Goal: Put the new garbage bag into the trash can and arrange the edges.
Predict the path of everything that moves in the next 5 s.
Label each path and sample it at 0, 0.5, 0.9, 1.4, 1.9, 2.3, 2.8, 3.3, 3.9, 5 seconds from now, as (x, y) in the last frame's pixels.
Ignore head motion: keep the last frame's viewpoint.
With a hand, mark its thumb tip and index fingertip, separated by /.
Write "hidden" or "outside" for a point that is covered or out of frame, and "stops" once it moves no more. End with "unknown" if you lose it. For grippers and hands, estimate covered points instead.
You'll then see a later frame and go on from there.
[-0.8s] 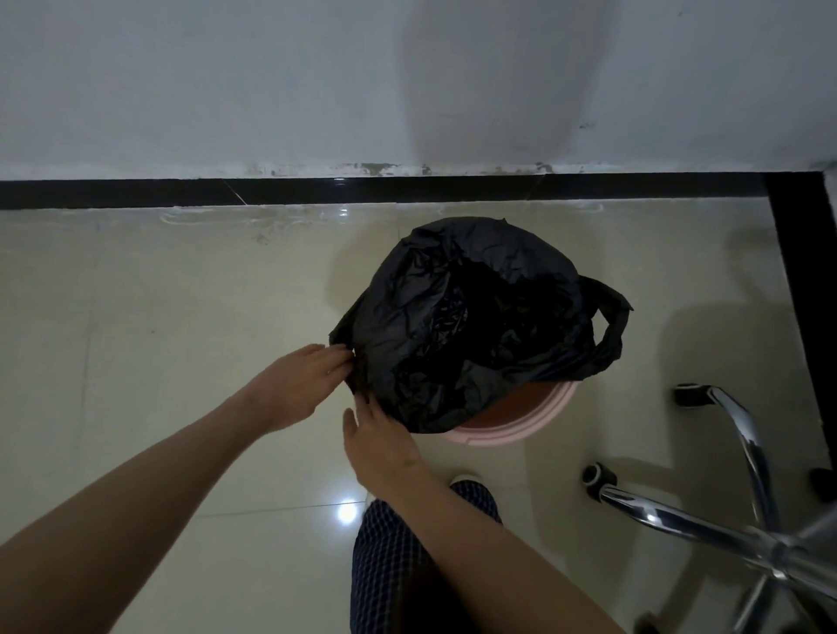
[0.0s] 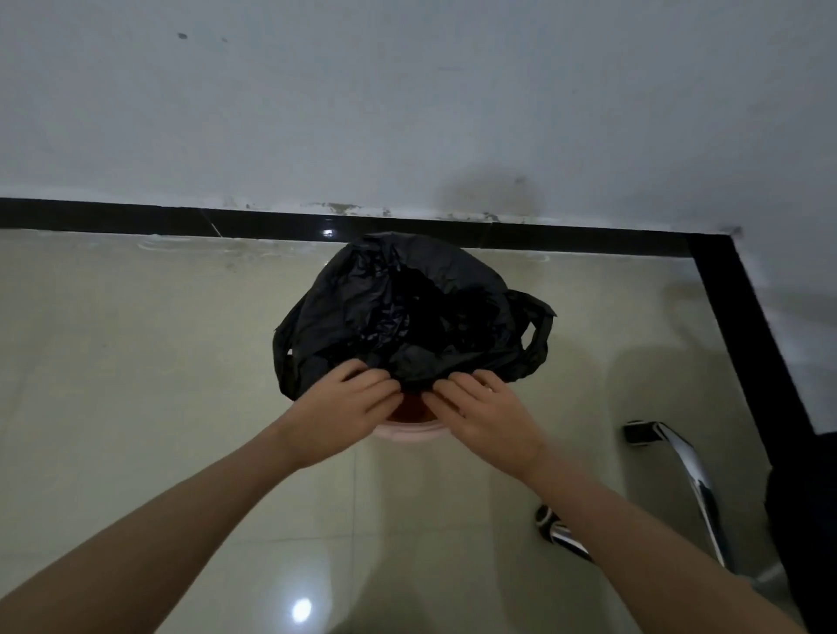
black plastic garbage bag: (409, 314) (415, 318) (409, 367) (412, 365) (403, 348) (403, 338) (405, 353) (403, 350) (407, 367) (411, 338)
left hand: (383, 396)/(398, 393) (372, 350)/(375, 355) (385, 427)/(387, 422) (361, 428)/(360, 428) (301, 317)/(345, 299) (270, 312)/(294, 295) (391, 351)/(393, 315) (379, 301)/(391, 265) (393, 381)/(407, 322) (344, 381)/(359, 372)
right hand: (442, 396)/(430, 391) (421, 347)/(423, 359) (451, 412)/(452, 416) (449, 437)/(448, 438) (535, 340)/(517, 312) (534, 358)/(525, 359) (437, 332)/(410, 303) (432, 316)/(426, 300) (412, 378)/(397, 335) (469, 390)/(451, 378)

